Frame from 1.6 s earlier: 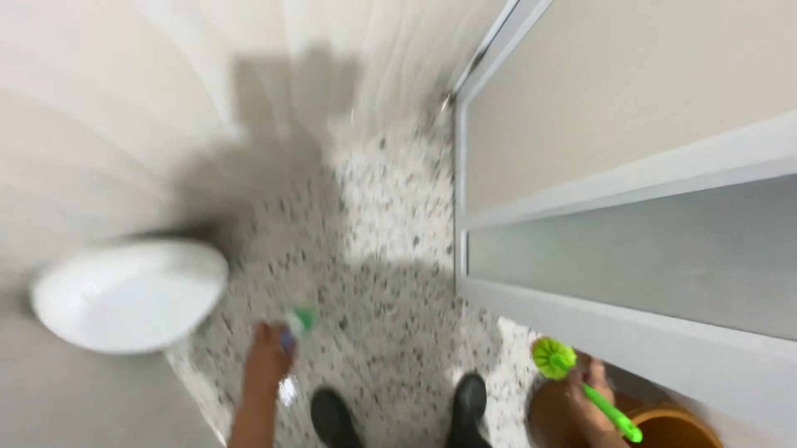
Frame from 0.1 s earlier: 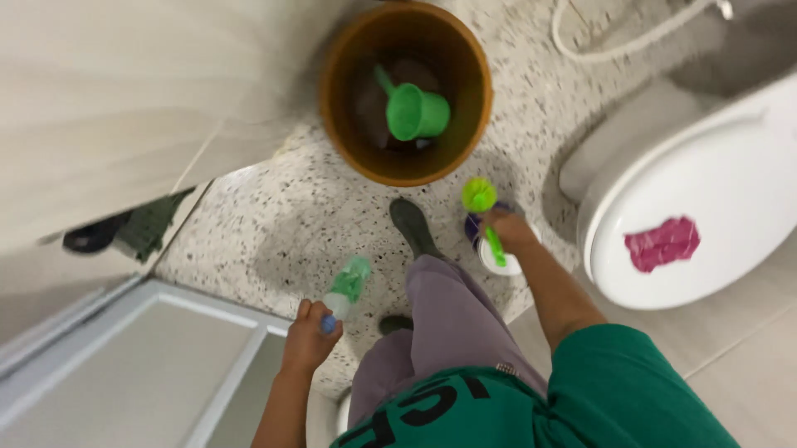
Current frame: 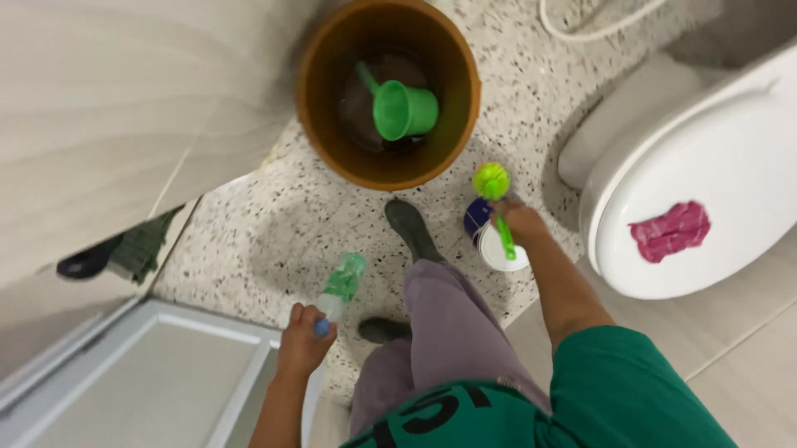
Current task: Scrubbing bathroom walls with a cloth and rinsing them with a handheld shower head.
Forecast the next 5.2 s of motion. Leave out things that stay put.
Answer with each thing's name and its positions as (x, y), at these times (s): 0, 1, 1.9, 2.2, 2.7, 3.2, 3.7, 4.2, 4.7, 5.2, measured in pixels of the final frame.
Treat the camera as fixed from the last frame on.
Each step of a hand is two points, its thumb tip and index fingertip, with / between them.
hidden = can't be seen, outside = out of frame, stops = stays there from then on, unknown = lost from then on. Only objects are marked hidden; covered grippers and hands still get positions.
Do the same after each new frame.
clear plastic bottle of green liquid: (340, 286) (303, 282) (330, 278) (323, 276) (334, 273) (332, 296) (348, 301) (346, 322) (318, 347) (305, 310)
blue bottle cap: (321, 327) (299, 309) (331, 285) (324, 283) (316, 289) (305, 296) (346, 318) (357, 333) (343, 264) (338, 170)
green and pink toilet brush: (499, 212) (365, 246) (357, 234) (353, 230) (374, 200) stops
left hand: (333, 327)/(320, 317) (308, 305)/(297, 300) (336, 287)/(325, 280) (332, 285)/(320, 279) (337, 276)/(322, 271) (348, 302)/(308, 313) (361, 293)/(325, 309) (360, 307)/(328, 315) (338, 334)/(298, 348) (317, 308)/(285, 316)
right hand: (491, 220)/(491, 207) (390, 244)/(384, 238) (372, 220)/(356, 214) (374, 219)/(373, 215) (347, 243)/(318, 243) (331, 302)/(311, 285) (349, 335)/(336, 313) (368, 322)/(360, 334) (349, 269)/(338, 260) (340, 186)/(336, 176)

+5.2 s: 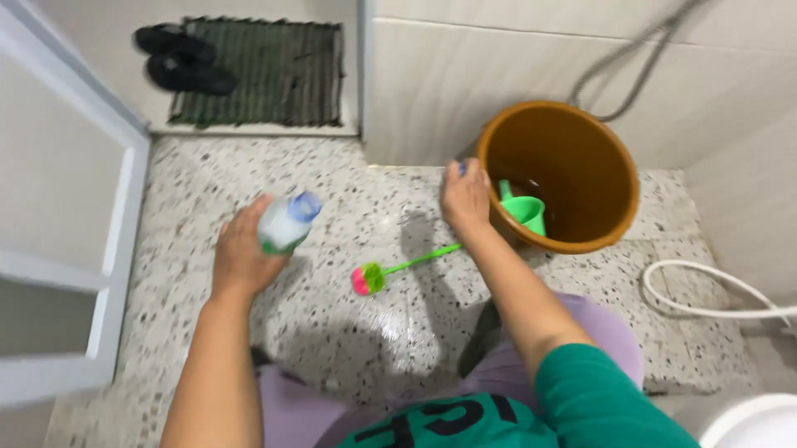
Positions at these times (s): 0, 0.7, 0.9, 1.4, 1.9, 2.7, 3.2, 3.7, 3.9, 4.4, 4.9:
clear plastic bottle of green liquid: (283, 227) (308, 216) (304, 221) (299, 221) (302, 213) stops
blue bottle cap: (462, 168) (610, 204) (642, 212) (398, 220) (390, 219) (391, 212) (389, 179) (418, 152) (391, 202) (390, 210) (392, 197)
brown plastic bucket: (554, 178) (584, 180) (589, 181) (587, 191) stops
left hand: (290, 244)/(268, 200) (311, 237)/(294, 188) (304, 241)/(291, 195) (306, 230)/(325, 194) (317, 218)/(346, 192) (317, 223)/(345, 191) (318, 224)/(328, 180) (318, 225)/(334, 184) (318, 217)/(340, 187) stops
right hand: (447, 181)/(451, 174) (618, 223)/(615, 216) (635, 217)/(648, 201) (395, 230)/(399, 207) (382, 236)/(388, 207) (384, 228)/(388, 203) (386, 191)/(389, 166) (417, 164)/(417, 141) (392, 216)/(389, 191) (390, 225)/(391, 200) (393, 208)/(391, 185)

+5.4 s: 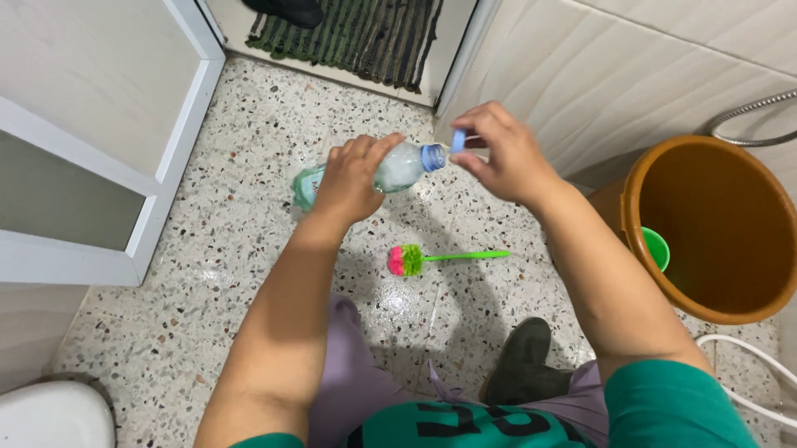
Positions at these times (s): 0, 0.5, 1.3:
clear plastic bottle of green liquid: (367, 174) (352, 182) (278, 226)
blue bottle cap: (458, 141) (422, 163) (259, 213)
left hand: (376, 189)/(400, 136) (371, 197)/(393, 141) (290, 235)/(261, 206)
right hand: (458, 155)/(458, 118) (413, 159)/(418, 143) (476, 266)/(480, 262)

